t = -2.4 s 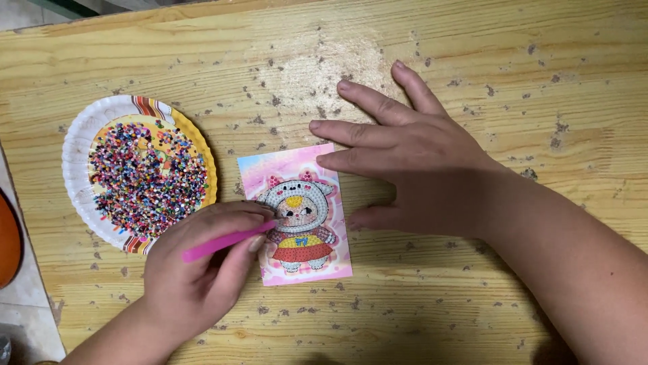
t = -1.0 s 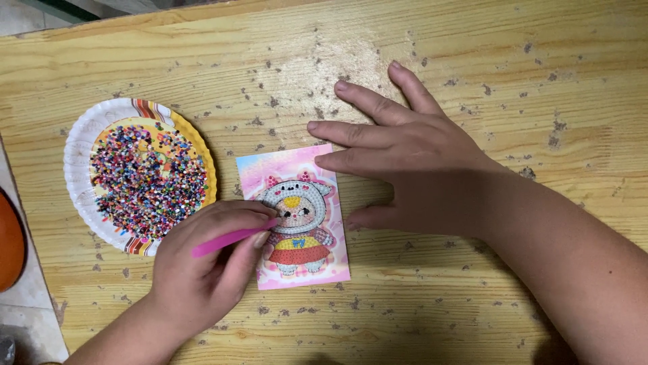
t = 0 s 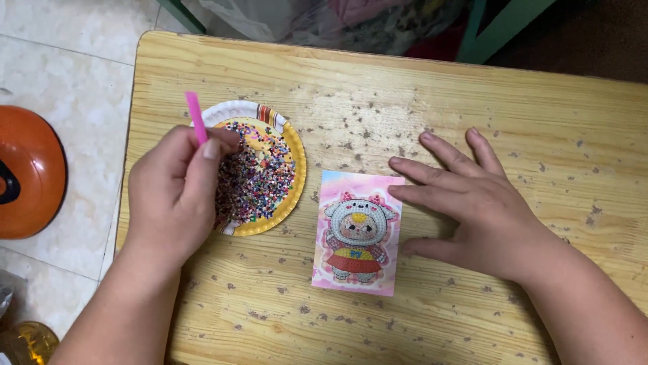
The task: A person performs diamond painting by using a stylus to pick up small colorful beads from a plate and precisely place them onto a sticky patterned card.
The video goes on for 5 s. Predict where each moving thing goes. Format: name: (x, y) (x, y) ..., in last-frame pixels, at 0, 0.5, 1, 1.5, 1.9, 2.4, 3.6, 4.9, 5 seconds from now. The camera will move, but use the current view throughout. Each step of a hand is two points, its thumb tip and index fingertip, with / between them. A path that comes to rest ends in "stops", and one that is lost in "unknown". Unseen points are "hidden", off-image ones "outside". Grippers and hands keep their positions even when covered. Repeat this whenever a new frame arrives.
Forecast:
pink stylus pen: (199, 127) (199, 131) (197, 129) (179, 130) (179, 122) (237, 145) (166, 113) (166, 181) (174, 203)
left hand: (212, 143)/(232, 144) (224, 133)/(231, 139) (212, 129)/(224, 133) (194, 129)/(215, 142) (202, 120)/(204, 121) (259, 147)/(255, 141) (179, 107)/(188, 126) (186, 184)/(191, 194) (191, 196)/(193, 189)

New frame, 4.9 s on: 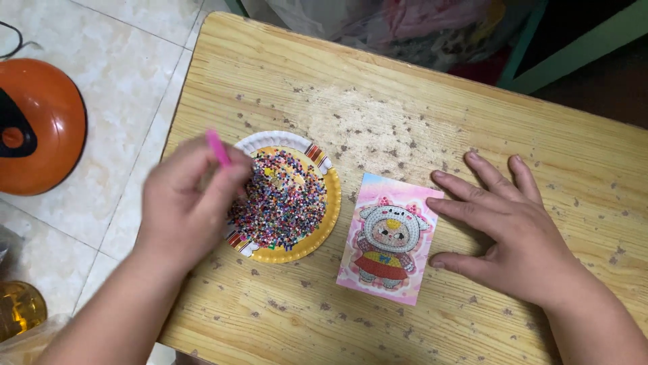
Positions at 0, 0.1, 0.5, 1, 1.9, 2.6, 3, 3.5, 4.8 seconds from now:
pink stylus pen: (224, 159) (225, 182) (230, 179) (240, 178) (354, 281) (401, 284) (403, 283) (406, 289) (261, 208)
left hand: (242, 165)/(244, 175) (243, 178)/(245, 171) (241, 174)/(250, 179) (253, 174)/(265, 176) (364, 287)/(372, 276) (411, 289)/(413, 276) (412, 287)/(415, 275) (414, 291)/(417, 280) (269, 219)/(290, 197)

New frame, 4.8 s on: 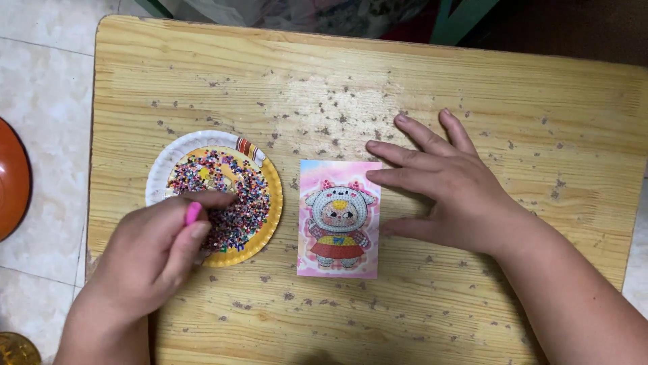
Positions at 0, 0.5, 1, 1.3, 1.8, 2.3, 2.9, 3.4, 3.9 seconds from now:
pink stylus pen: (194, 215) (118, 179) (98, 165) (100, 160) (251, 287) (280, 270) (244, 237) (57, 186) (114, 177)
pink cartoon diamond painting card: (339, 219) (339, 219) (339, 219) (339, 229) (341, 266) (338, 293) (317, 241) (337, 214) (337, 215)
left hand: (203, 225)/(227, 197) (124, 169)/(161, 173) (101, 160)/(150, 170) (102, 153)/(152, 164) (255, 294)/(264, 309) (284, 278)/(305, 280) (253, 240)/(278, 242) (49, 170)/(87, 176) (131, 168)/(139, 166)
right hand: (386, 234)/(368, 177) (387, 199)/(388, 142) (371, 240)/(377, 182) (374, 248)/(383, 186) (382, 270)/(391, 227) (380, 298)/(401, 261) (370, 190)/(353, 183) (381, 175)/(368, 178) (380, 174)/(369, 175)

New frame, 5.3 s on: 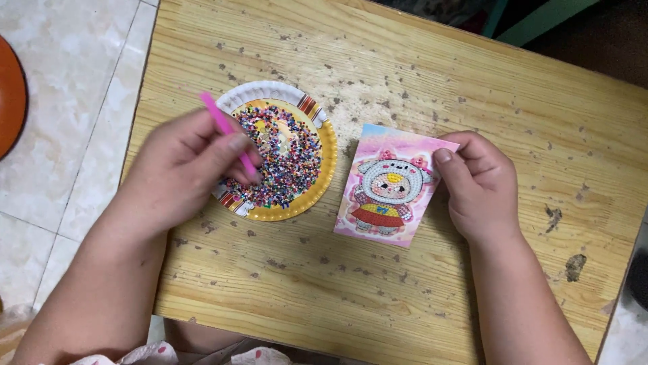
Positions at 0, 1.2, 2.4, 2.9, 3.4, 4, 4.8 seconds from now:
pink stylus pen: (229, 136) (230, 128) (244, 143) (250, 148) (352, 215) (357, 217) (336, 209)
left hand: (244, 143)/(256, 152) (243, 128)/(257, 148) (261, 147)/(257, 154) (273, 161)/(280, 155) (365, 214)/(374, 200) (367, 215)/(377, 203) (356, 209)/(366, 197)
right hand: (440, 151)/(435, 154) (443, 154)/(438, 152) (441, 153)/(436, 151) (434, 151)/(430, 152) (429, 149)/(423, 154) stops

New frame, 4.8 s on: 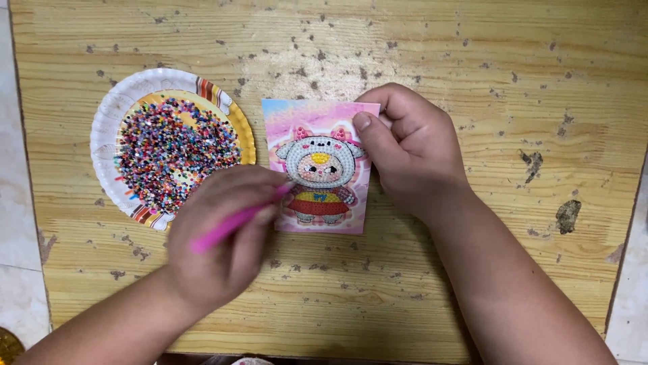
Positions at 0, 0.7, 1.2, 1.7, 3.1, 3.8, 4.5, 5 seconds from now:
pink stylus pen: (243, 217) (127, 124) (142, 143) (145, 147) (77, 126) (114, 139) (111, 139) (247, 207)
pink cartoon diamond painting card: (320, 168) (330, 169) (335, 166) (337, 165) (341, 164) (343, 163) (338, 165) (320, 170)
left hand: (269, 211)/(282, 194) (149, 132)/(171, 141) (167, 158)/(173, 166) (159, 141)/(183, 173) (94, 107)/(113, 140) (137, 143)/(143, 153) (141, 145)/(143, 148) (271, 206)/(276, 189)
right hand: (359, 116)/(352, 125) (373, 114)/(369, 119) (379, 113)/(373, 118) (380, 114)/(375, 118) (386, 112)/(381, 116) (386, 112)/(383, 115) (381, 115)/(375, 119) (361, 119)/(357, 126)

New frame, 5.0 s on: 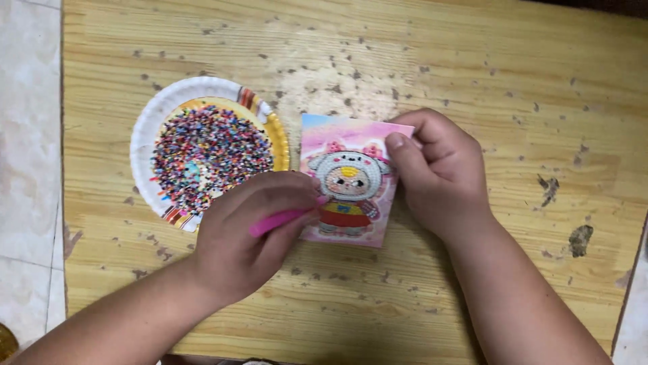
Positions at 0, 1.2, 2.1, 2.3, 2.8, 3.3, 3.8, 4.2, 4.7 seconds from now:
pink stylus pen: (289, 215) (265, 203) (113, 117) (99, 127) (178, 287) (143, 258) (133, 202) (147, 204) (149, 201)
pink cartoon diamond painting card: (349, 182) (346, 181) (357, 180) stops
left hand: (311, 215)/(317, 199) (295, 203)/(301, 189) (121, 96)/(147, 134) (120, 121)/(136, 153) (205, 283)/(203, 245) (171, 252)/(163, 238) (145, 201)/(156, 182) (171, 192)/(176, 200) (176, 190)/(182, 194)
right hand: (392, 137)/(387, 143) (391, 137)/(381, 144) (405, 133)/(399, 137) (404, 132)/(399, 134) (409, 131)/(402, 134) (408, 128)/(404, 132) (407, 130)/(401, 131) stops

